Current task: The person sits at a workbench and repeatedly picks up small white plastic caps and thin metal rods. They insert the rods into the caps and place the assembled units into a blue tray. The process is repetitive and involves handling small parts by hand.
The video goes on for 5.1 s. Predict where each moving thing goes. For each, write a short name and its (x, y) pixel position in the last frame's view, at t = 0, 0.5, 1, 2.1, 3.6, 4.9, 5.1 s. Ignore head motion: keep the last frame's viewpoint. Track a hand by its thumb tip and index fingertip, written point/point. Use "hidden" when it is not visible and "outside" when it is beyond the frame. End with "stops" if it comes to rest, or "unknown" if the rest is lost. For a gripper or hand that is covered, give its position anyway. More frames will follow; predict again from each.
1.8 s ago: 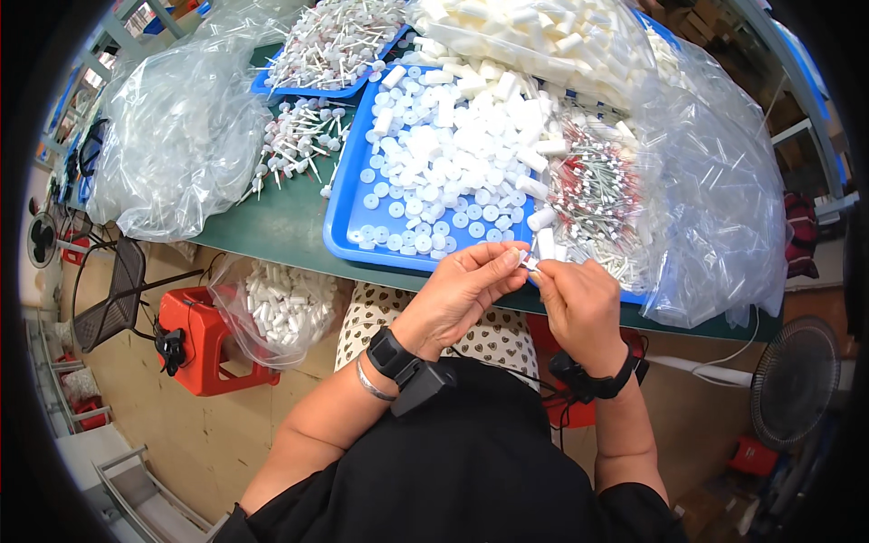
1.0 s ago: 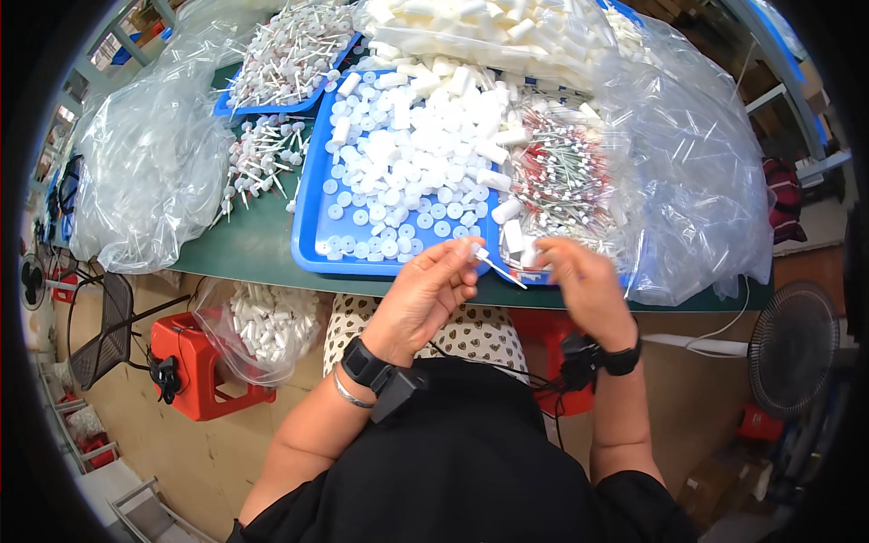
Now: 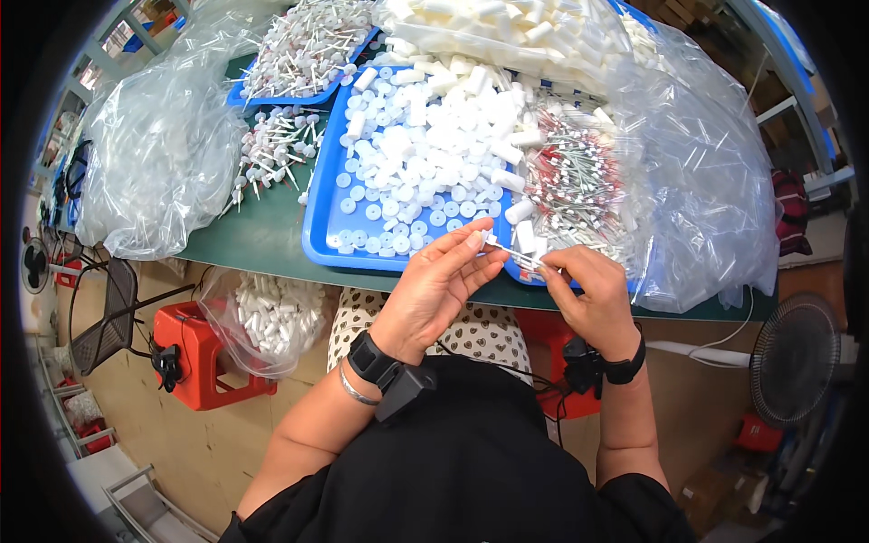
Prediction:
white plastic cap: (485, 236) (482, 238) (480, 239) (499, 257) hidden hidden hidden
right hand: (548, 271)/(552, 264) (545, 268)/(550, 264) (547, 265)/(552, 260) (511, 271)/(513, 265) (572, 232)/(571, 227) (527, 278)/(529, 264) (528, 276)/(526, 265)

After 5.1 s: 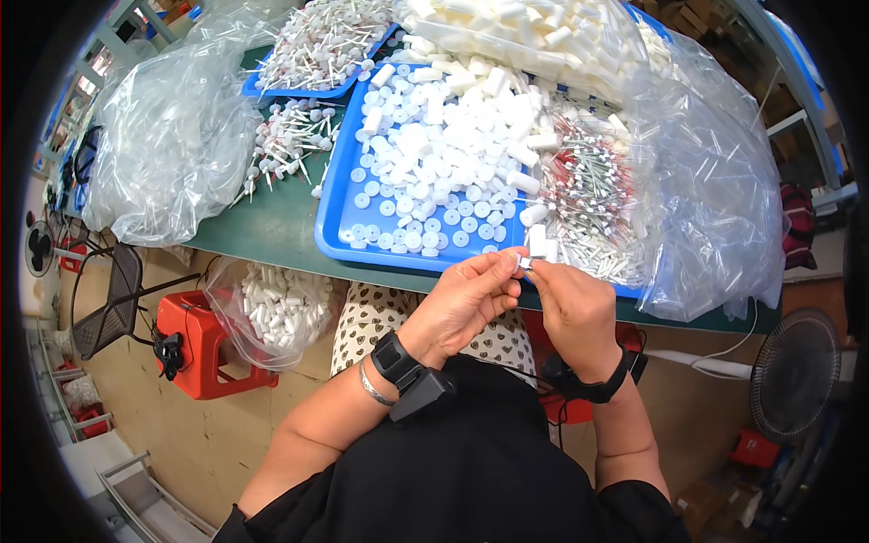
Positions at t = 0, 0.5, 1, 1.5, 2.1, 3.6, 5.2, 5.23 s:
white plastic cap: (520, 259) (515, 252) (503, 247) (499, 240) (518, 257) hidden hidden hidden
white plastic cap: hidden hidden hidden hidden hidden (489, 239) (522, 256) (521, 259)
thin rod with white tip: hidden hidden hidden hidden hidden (550, 246) (526, 263) (525, 266)
left hand: (507, 255)/(525, 255) (500, 244)/(519, 243) (489, 240)/(507, 236) (486, 234)/(501, 228) (508, 255)/(524, 243) (476, 225)/(500, 230) (510, 252)/(530, 253) (504, 248)/(524, 250)
right hand: (540, 278)/(539, 267) (547, 284)/(549, 264) (600, 247)/(601, 247) (559, 271)/(564, 265) (541, 263)/(523, 279) (554, 256)/(557, 245) (538, 275)/(539, 265) (539, 274)/(539, 264)

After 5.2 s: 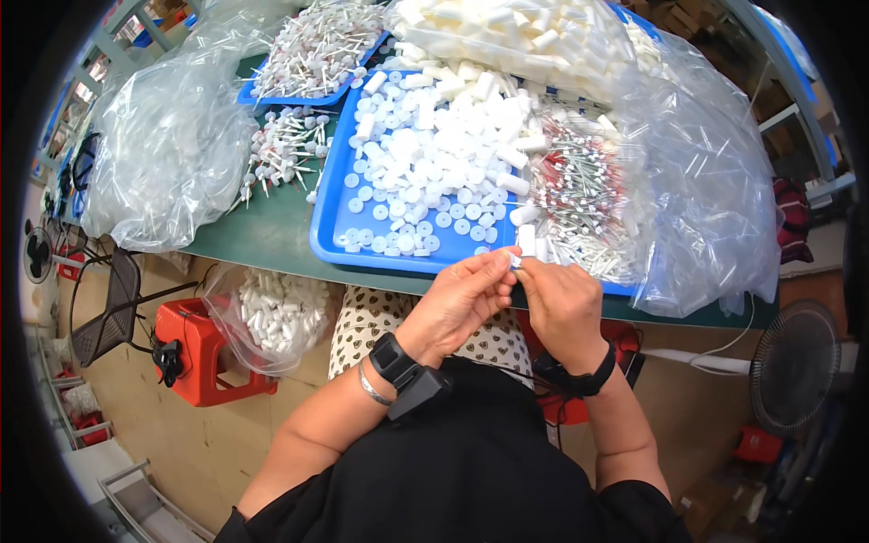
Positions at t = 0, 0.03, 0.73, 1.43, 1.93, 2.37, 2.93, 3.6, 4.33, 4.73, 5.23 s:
white plastic cap: (513, 257) (513, 259) (479, 241) (483, 240) (504, 256) hidden hidden hidden hidden hidden hidden
white plastic cap: hidden hidden hidden hidden hidden hidden hidden (485, 249) (495, 251) (514, 268) (474, 240)
thin rod with white tip: hidden hidden hidden hidden hidden hidden hidden (520, 270) (515, 270) (520, 271) (496, 265)
left hand: (501, 252)/(521, 253) (495, 249)/(516, 250) (464, 234)/(483, 234) (469, 233)/(487, 231) (491, 254)/(506, 243) (334, 151)/(324, 134) (460, 231)/(464, 217) (466, 235)/(496, 244) (485, 248)/(500, 245) (500, 267)/(516, 263) (456, 238)/(476, 236)
right hand: (530, 275)/(530, 265) (531, 274)/(531, 263) (597, 255)/(594, 255) (547, 269)/(552, 262) (526, 264)/(517, 274) (569, 234)/(573, 230) (579, 242)/(585, 241) (526, 281)/(532, 277) (531, 279)/(535, 273) (526, 277)/(522, 285) (544, 255)/(539, 255)

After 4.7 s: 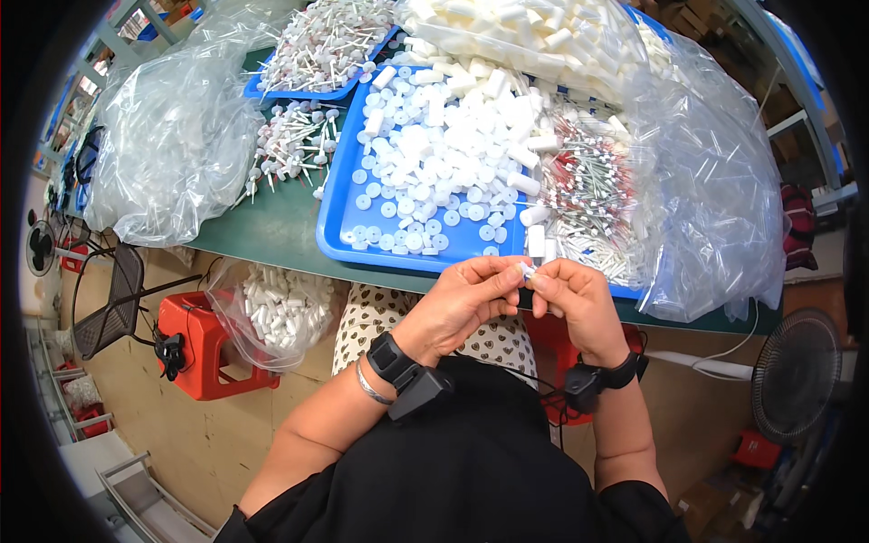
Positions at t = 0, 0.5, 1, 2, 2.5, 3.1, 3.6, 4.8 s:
white plastic cap: (523, 269) (483, 240) (469, 228) (521, 255) hidden hidden hidden hidden
thin rod with white tip: (530, 273) (506, 266) (497, 242) (532, 265) hidden hidden hidden hidden
thin rod with white tip: hidden hidden hidden hidden hidden (611, 220) (584, 247) (548, 272)
left hand: (510, 268)/(525, 264) (466, 237)/(486, 235) (457, 224)/(472, 218) (510, 256)/(521, 243) (333, 145)/(305, 121) (487, 240)/(483, 231) (506, 240)/(513, 236) (505, 252)/(523, 256)
right hand: (535, 278)/(531, 287) (553, 257)/(549, 256) (582, 239)/(582, 237) (542, 265)/(528, 269) (562, 215)/(555, 208) (597, 225)/(601, 216) (569, 251)/(571, 241) (535, 273)/(542, 266)

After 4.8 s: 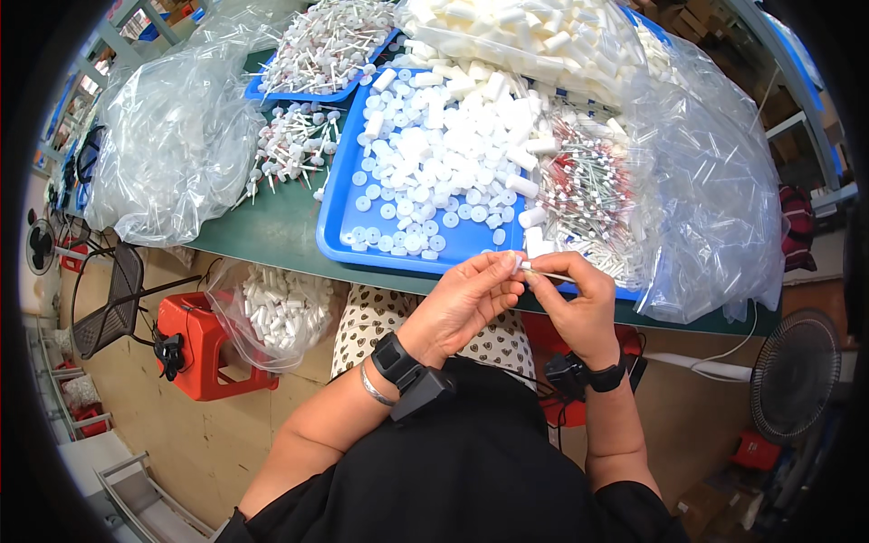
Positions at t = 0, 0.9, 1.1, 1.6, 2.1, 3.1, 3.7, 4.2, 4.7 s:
white plastic cap: (519, 259) (507, 251) (505, 250) (491, 236) (497, 229) (489, 231) (518, 252) hidden hidden
thin rod with white tip: (546, 273) (527, 272) (526, 271) (515, 252) (521, 242) (514, 242) (529, 259) hidden hidden
left hand: (503, 253)/(521, 257) (492, 247)/(511, 251) (490, 242)/(508, 249) (479, 232)/(494, 233) (484, 224)/(498, 226) (477, 226)/(489, 231) (508, 251)/(522, 243) (342, 151)/(317, 128) (491, 255)/(483, 246)
right hand: (533, 275)/(540, 267) (558, 250)/(553, 249) (574, 238)/(576, 239) (575, 243)/(577, 237) (559, 254)/(560, 245) (553, 260)/(556, 252) (542, 255)/(528, 269) (573, 250)/(564, 240) (566, 255)/(564, 249)

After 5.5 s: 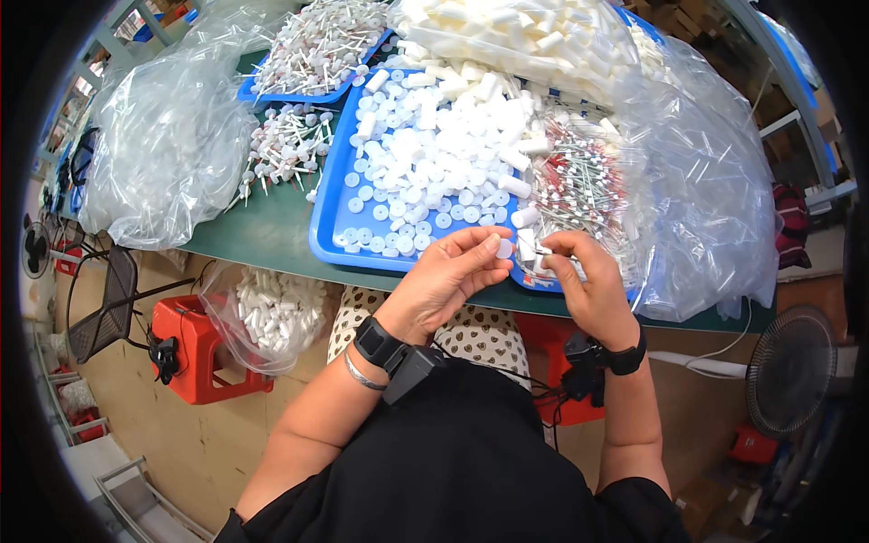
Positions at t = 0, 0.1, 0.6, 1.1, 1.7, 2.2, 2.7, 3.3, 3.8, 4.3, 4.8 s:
white plastic cap: (504, 248) (503, 249) (497, 246) (513, 256) (474, 229) (485, 236) (488, 238) (490, 239) (505, 244) (517, 256) (429, 191)
thin rod with white tip: (546, 252) (538, 264) (530, 269) (521, 266) (495, 249) (506, 252) (512, 254) (511, 252) (528, 257) (529, 262) (450, 201)
left hand: (491, 236)/(505, 235) (489, 236)/(507, 235) (483, 236)/(502, 233) (501, 250)/(517, 250) (461, 221)/(482, 226) (469, 225)/(488, 229) (475, 228)/(493, 233) (476, 231)/(493, 234) (492, 236)/(507, 237) (504, 250)/(515, 244) (422, 196)/(428, 184)
right hand: (551, 260)/(548, 250) (541, 267)/(537, 252) (539, 273)/(541, 268) (528, 270)/(536, 271) (594, 257)/(590, 249) (586, 268)/(593, 274) (584, 265)/(585, 263) (582, 260)/(583, 256) (557, 270)/(559, 263) (542, 269)/(543, 261) (552, 237)/(552, 222)

